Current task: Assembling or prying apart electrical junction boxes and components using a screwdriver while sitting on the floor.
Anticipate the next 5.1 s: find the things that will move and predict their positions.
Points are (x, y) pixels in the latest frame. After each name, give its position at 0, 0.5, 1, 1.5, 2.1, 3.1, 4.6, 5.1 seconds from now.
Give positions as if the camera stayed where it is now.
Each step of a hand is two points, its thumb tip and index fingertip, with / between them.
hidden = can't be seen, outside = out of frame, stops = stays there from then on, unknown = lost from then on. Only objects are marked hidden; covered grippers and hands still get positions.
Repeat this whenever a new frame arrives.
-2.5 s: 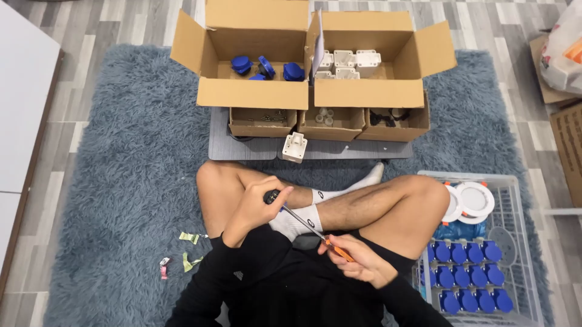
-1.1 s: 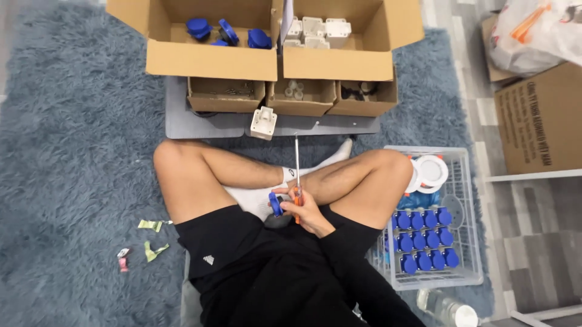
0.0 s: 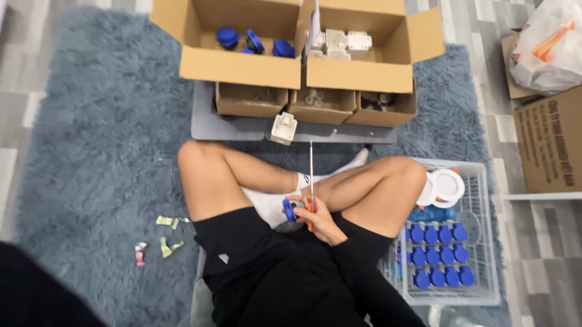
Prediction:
blue and black lidded socket: (290, 211) (296, 224) (299, 220) (289, 209) (273, 198) (277, 196) (266, 193) (264, 195)
orange-handled screwdriver: (312, 191) (316, 199) (329, 194) (337, 192) (335, 224) (334, 225) (309, 225) (312, 230)
right hand: (294, 208)/(308, 207) (303, 224)/(309, 220) (304, 224)/(322, 216) (327, 200)/(320, 209) (346, 242)/(341, 228) (344, 235)/(336, 224) (319, 237)/(311, 224) (315, 238)/(307, 223)

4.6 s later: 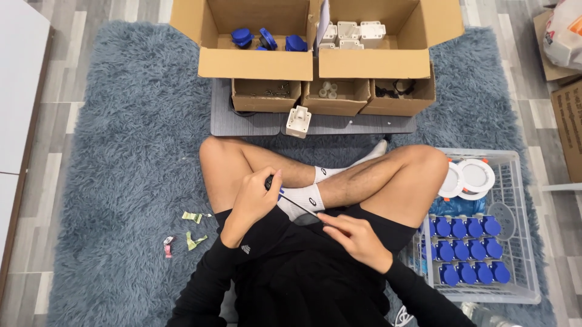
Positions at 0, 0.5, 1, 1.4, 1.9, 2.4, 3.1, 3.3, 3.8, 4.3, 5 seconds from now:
blue and black lidded socket: (273, 184) (271, 186) (264, 180) (281, 190) (296, 194) (306, 205) (312, 216) (311, 217) (310, 210) (310, 204) (315, 202)
orange-handled screwdriver: (315, 214) (319, 220) (319, 239) (321, 255) (327, 251) stops
left hand: (280, 172)/(279, 184) (281, 175)/(279, 183) (279, 195)/(272, 167) (284, 184)/(293, 179) (286, 178)/(307, 179) (293, 182)/(312, 195) (302, 193)/(317, 225) (302, 193)/(319, 223) (298, 195)/(321, 190) (321, 221)/(316, 184) (318, 225)/(313, 180)
right hand: (327, 229)/(318, 215) (324, 230)/(316, 216) (334, 247)/(327, 238) (345, 260)/(329, 253) (313, 214)/(316, 182) (295, 215)/(299, 185) (333, 190)/(316, 197) (330, 200)/(318, 200) (302, 218)/(306, 190) (313, 218)/(321, 183) (314, 216)/(317, 189)

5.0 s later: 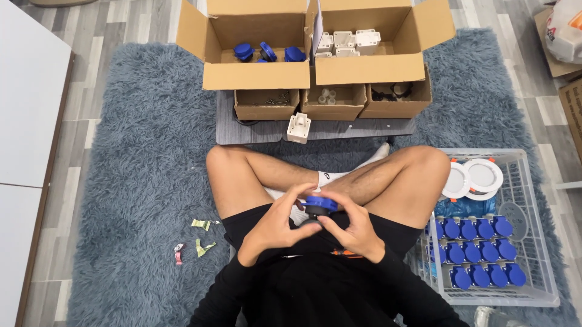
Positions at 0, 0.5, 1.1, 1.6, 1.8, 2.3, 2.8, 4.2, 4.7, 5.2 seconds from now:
blue and black lidded socket: (318, 205) (311, 205) (320, 209) (317, 206) (319, 215) (302, 204) (282, 120) (269, 115) (259, 66) hidden
left hand: (321, 228)/(315, 184) (318, 219)/(312, 189) (322, 218)/(322, 191) (327, 220)/(319, 194) (320, 209)/(322, 202) (294, 183)/(312, 183) (297, 135)/(285, 105) (282, 123)/(271, 102) (264, 56)/(254, 49) (256, 44)/(250, 46)
right hand: (319, 219)/(321, 192) (314, 225)/(318, 187) (326, 217)/(324, 198) (319, 225)/(318, 197) (317, 228)/(322, 193) (358, 189)/(366, 165) (376, 198)/(393, 188) (377, 190)/(390, 195) (376, 185)/(385, 192) (377, 183)/(384, 183)

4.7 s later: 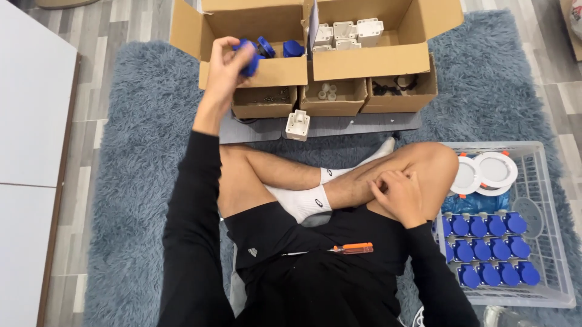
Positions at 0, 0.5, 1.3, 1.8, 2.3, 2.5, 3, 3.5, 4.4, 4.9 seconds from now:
blue and black lidded socket: (246, 60) hidden hidden (255, 33) stops
white junction box: (297, 125) (297, 125) (297, 125) (305, 119) (309, 122) (312, 122) (314, 123) (316, 124) (312, 124) (309, 127)
left hand: (247, 51)/(238, 44) (240, 37)/(235, 39) (304, 144)/(287, 111) (309, 135)/(297, 109) (325, 140)/(302, 111) (322, 138)/(309, 111) (323, 136)/(309, 114) (322, 136)/(311, 115) stops
right hand: (372, 182)/(380, 189) (373, 179)/(380, 179) (345, 139)/(352, 124) (339, 131)/(338, 129) (342, 124)/(340, 122) (343, 122)/(340, 121) (341, 122)/(338, 120) (342, 123)/(340, 120) (311, 113)/(308, 112) (310, 117)/(306, 115)

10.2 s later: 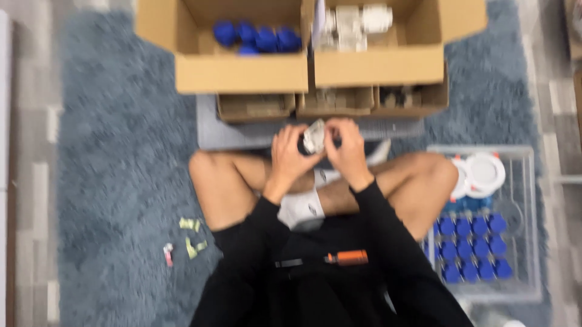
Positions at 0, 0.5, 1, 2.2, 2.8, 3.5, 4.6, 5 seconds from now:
left hand: (324, 153)/(308, 129) (331, 154)/(311, 121) (329, 152)/(311, 123) (324, 150)/(312, 123) (324, 147)/(312, 125) (325, 146)/(312, 126) (324, 158)/(310, 128) (326, 154)/(317, 120)
right hand: (328, 130)/(326, 126) (323, 129)/(323, 127) (318, 127)/(313, 124) (318, 128)/(314, 126) (315, 130)/(311, 127) (316, 131)/(311, 128) (320, 137)/(315, 137) (319, 139)/(313, 137)

